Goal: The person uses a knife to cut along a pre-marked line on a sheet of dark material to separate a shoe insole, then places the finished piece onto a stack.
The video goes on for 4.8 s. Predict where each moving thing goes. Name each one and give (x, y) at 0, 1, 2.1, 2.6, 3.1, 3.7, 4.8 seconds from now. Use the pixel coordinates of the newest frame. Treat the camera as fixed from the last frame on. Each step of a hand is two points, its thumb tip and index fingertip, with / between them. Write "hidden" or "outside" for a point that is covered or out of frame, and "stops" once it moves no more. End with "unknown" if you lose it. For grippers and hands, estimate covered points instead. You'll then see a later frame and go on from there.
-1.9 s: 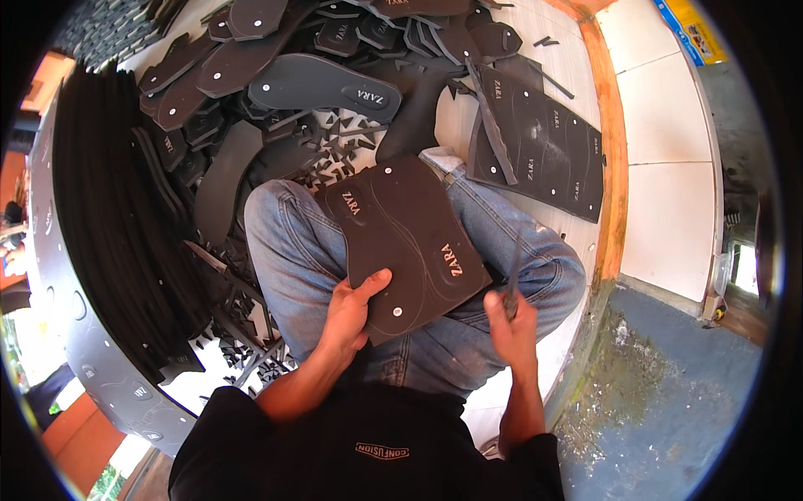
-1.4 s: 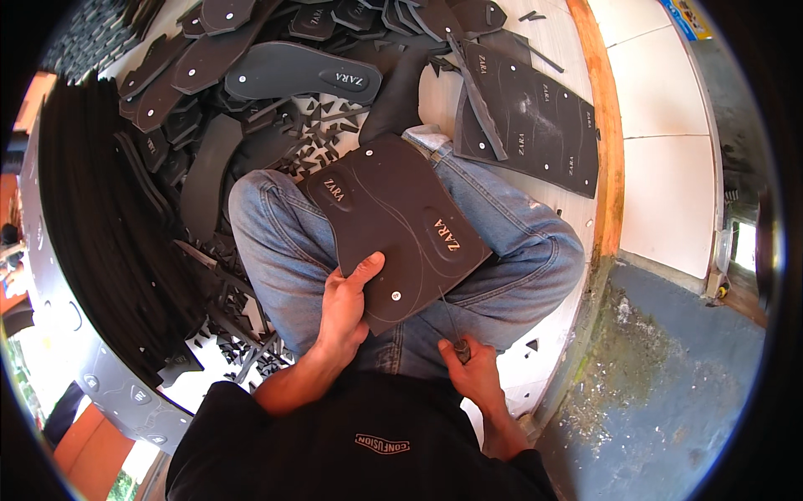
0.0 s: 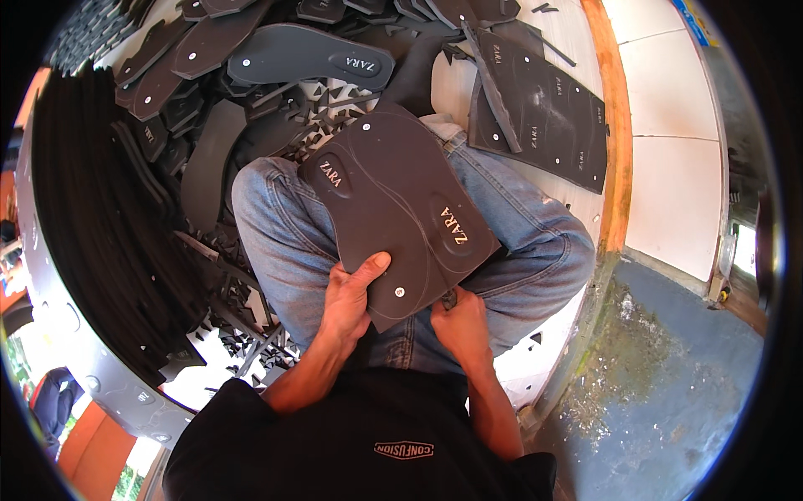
knife: (448, 297) hidden hidden hidden (554, 194) (453, 295) (540, 246)
dark ZARA insole: (366, 240) (366, 242) (374, 236) (361, 257) (379, 272) (371, 340) (372, 201)
dark ZARA insole: (420, 188) (417, 195) (425, 196) (431, 195) (403, 189) stops
left hand: (385, 253)/(388, 243) (382, 262)/(388, 252) (390, 261)/(394, 251) (369, 307)/(370, 285) (229, 244)/(285, 231) (363, 246)/(372, 249) (447, 229)/(451, 225)
right hand: (437, 298)/(442, 300) (427, 265)/(428, 235) (408, 237)/(410, 216) (337, 173)/(339, 169) (505, 229)/(501, 226) (438, 299)/(456, 308) (481, 240)/(472, 251)

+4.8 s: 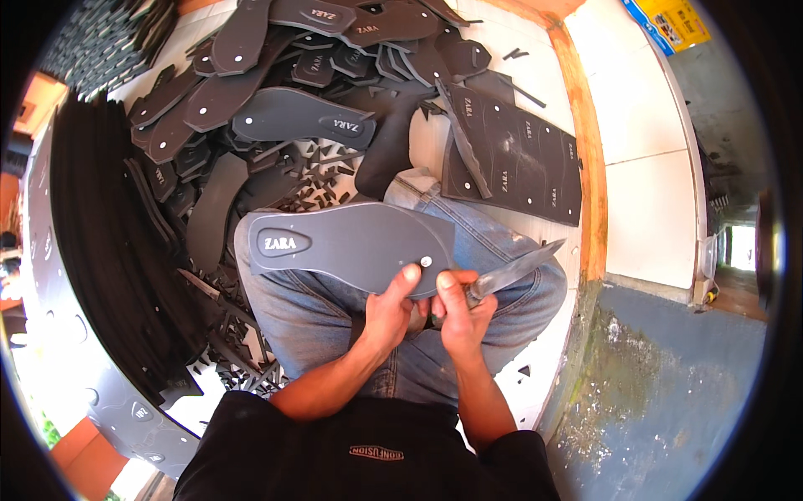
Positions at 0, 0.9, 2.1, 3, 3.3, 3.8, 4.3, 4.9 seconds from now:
knife: (502, 277) (452, 305) (430, 322) (476, 300) (457, 324) (454, 302) (460, 284) (462, 306)
dark ZARA insole: (354, 247) (365, 273) (377, 356) (361, 264) (365, 267) (361, 266) outside hidden
dark ZARA insole: (380, 235) (380, 235) (380, 235) (380, 235) (380, 235) (380, 235) (392, 246) (346, 308)
left hand: (418, 268)/(423, 265) (409, 306)/(407, 298) (375, 281)/(380, 282) (412, 282)/(417, 291) (412, 288)/(413, 293) (406, 332)/(402, 297) (357, 224)/(334, 209) (335, 229)/(329, 217)
right hand: (448, 276)/(441, 287) (447, 307)/(456, 310) (416, 321)/(435, 334) (445, 317)/(450, 332) (448, 333)/(458, 349) (436, 300)/(440, 307) (440, 298)/(449, 314) (435, 319)/(448, 336)

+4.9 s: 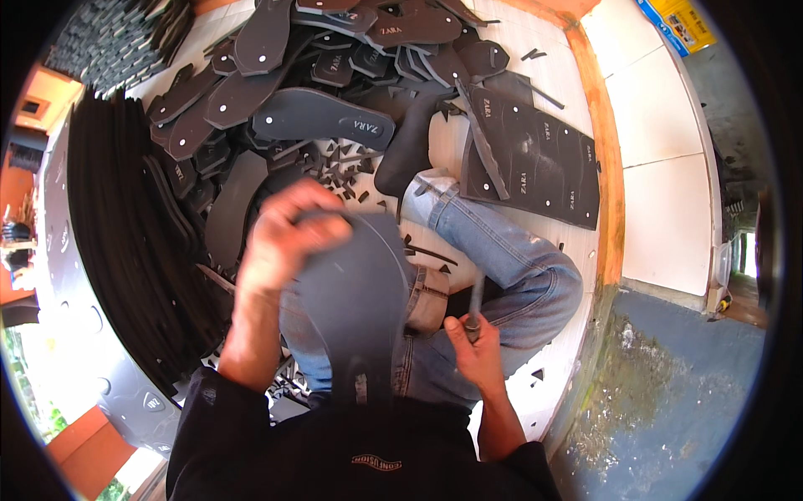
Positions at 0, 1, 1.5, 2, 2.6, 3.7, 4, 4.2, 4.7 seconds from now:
knife: (476, 307) (429, 306) (471, 239) (494, 312) (477, 281) (441, 315) (518, 272) (502, 315) (466, 329)
dark ZARA insole: (358, 307) (373, 363) (403, 342) (391, 261) (372, 284) (379, 368) (391, 273) (340, 249) (372, 262)
left hand: (347, 228)/(341, 216) (384, 298)/(379, 294) (381, 248)/(399, 269) (417, 285)/(415, 274) (397, 325)/(396, 308) (405, 293)/(404, 297) (296, 227)/(308, 223) (397, 276)/(392, 259) (419, 294)/(422, 289)
right hand: (448, 320)/(461, 337) (419, 311)/(431, 312) (437, 271)/(439, 278) (474, 316)/(482, 336) (452, 292)/(451, 301) (434, 314)/(445, 325) (492, 278)/(489, 290) (484, 309)/(491, 333) (462, 340)/(470, 350)

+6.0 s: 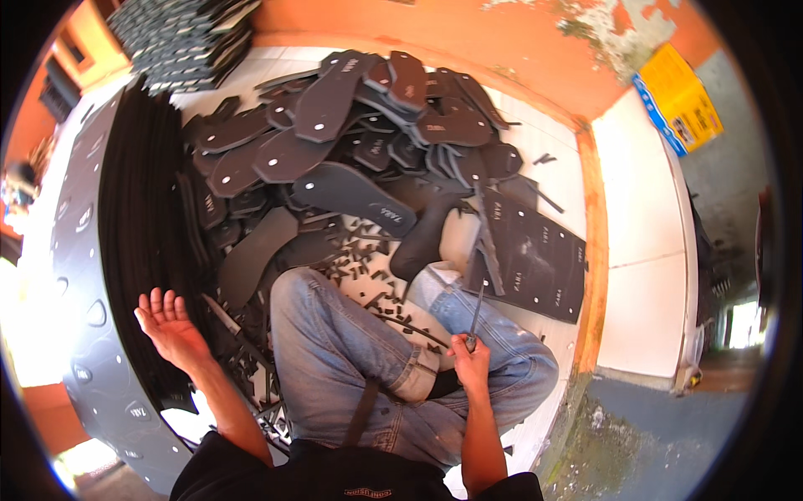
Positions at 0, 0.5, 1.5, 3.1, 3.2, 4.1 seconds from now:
knife: (476, 322) (509, 330) (475, 384) (443, 431) (441, 431) (431, 429)
large dark sheet with insole outlines: (533, 257) (536, 259) (449, 279) (456, 332) (457, 331) (444, 330)
dark ZARA insole: hidden hidden (366, 309) (387, 360) (386, 361) (378, 364)
long dark offcut strip: (488, 242) (488, 242) (427, 185) (437, 191) stops
left hand: (144, 308)/(149, 290) (472, 259)/(459, 249) (380, 341)/(376, 326) (400, 390)/(402, 382) (399, 389)/(402, 381) (395, 395)/(396, 388)
right hand: (456, 335)/(456, 339) (482, 329)/(477, 332) (447, 395)/(442, 398) (427, 444)/(428, 441) (427, 446)/(427, 442) (424, 437)/(423, 438)

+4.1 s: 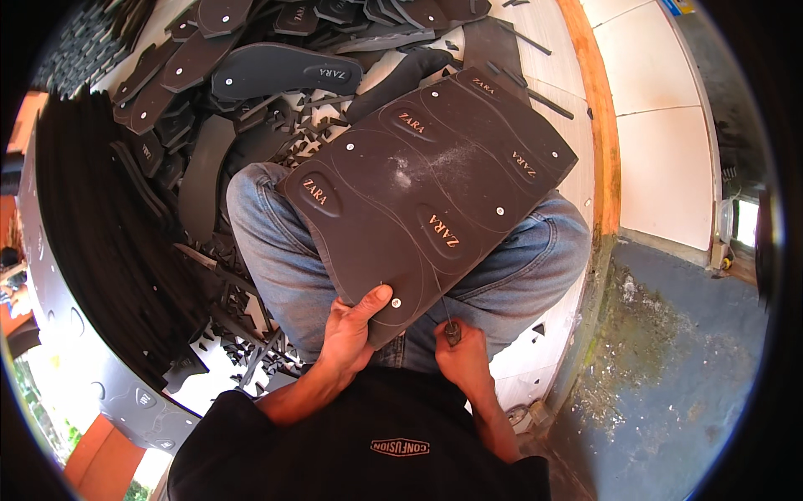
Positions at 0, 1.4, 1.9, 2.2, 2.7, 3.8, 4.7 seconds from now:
knife: (448, 319) hidden hidden hidden hidden (488, 288) (447, 326)
large dark sheet with insole outlines: (427, 188) (419, 193) (414, 192) (415, 191) (446, 169) (448, 155) (448, 155)
dark ZARA insole: (358, 253) (352, 254) (353, 252) (352, 251) (348, 260) (334, 238) (356, 270)
left hand: (387, 287)/(389, 278) (377, 295)/(381, 281) (375, 296)/(380, 279) (373, 295)/(380, 284) (371, 318)/(373, 293) (337, 241)/(347, 235) (360, 279)/(361, 269)
right hand: (441, 331)/(441, 333) (417, 279)/(413, 249) (421, 252)/(423, 224) (412, 245)/(411, 221) (370, 164)/(362, 155) (446, 312)/(449, 322) (446, 333)/(458, 332)

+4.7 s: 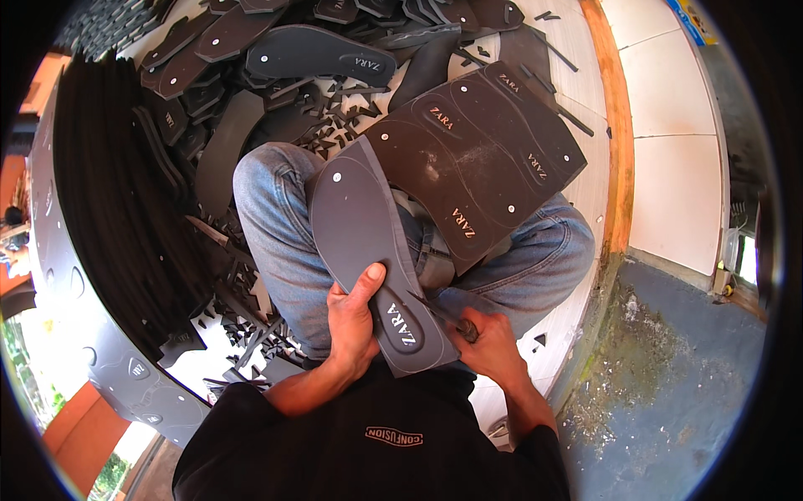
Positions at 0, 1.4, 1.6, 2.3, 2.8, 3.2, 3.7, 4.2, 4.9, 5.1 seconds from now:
knife: (455, 323) hidden hidden (446, 315) (458, 283) (467, 255) (464, 270) (572, 169) (511, 274) (510, 273)
dark ZARA insole: (374, 257) (379, 252) (378, 260) (389, 324) (399, 332) (385, 315) (383, 331) (405, 243) (435, 181) (433, 187)
left hand: (378, 265)/(378, 257) (390, 274)/(389, 260) (396, 295)/(394, 276) (378, 220)/(381, 228) (402, 256)/(401, 257) (410, 242)/(408, 239) (417, 257)/(412, 249) (400, 189)/(412, 197) (492, 205)/(493, 227) (491, 211)/(494, 227)
right hand: (454, 330)/(466, 331) (401, 255)/(414, 257) (407, 253)/(410, 249) (429, 300)/(441, 312) (435, 302)/(447, 314) (450, 256)/(464, 269) (446, 270)/(460, 273) (519, 183)/(513, 198) (497, 273)/(500, 299) (496, 275)/(500, 301)

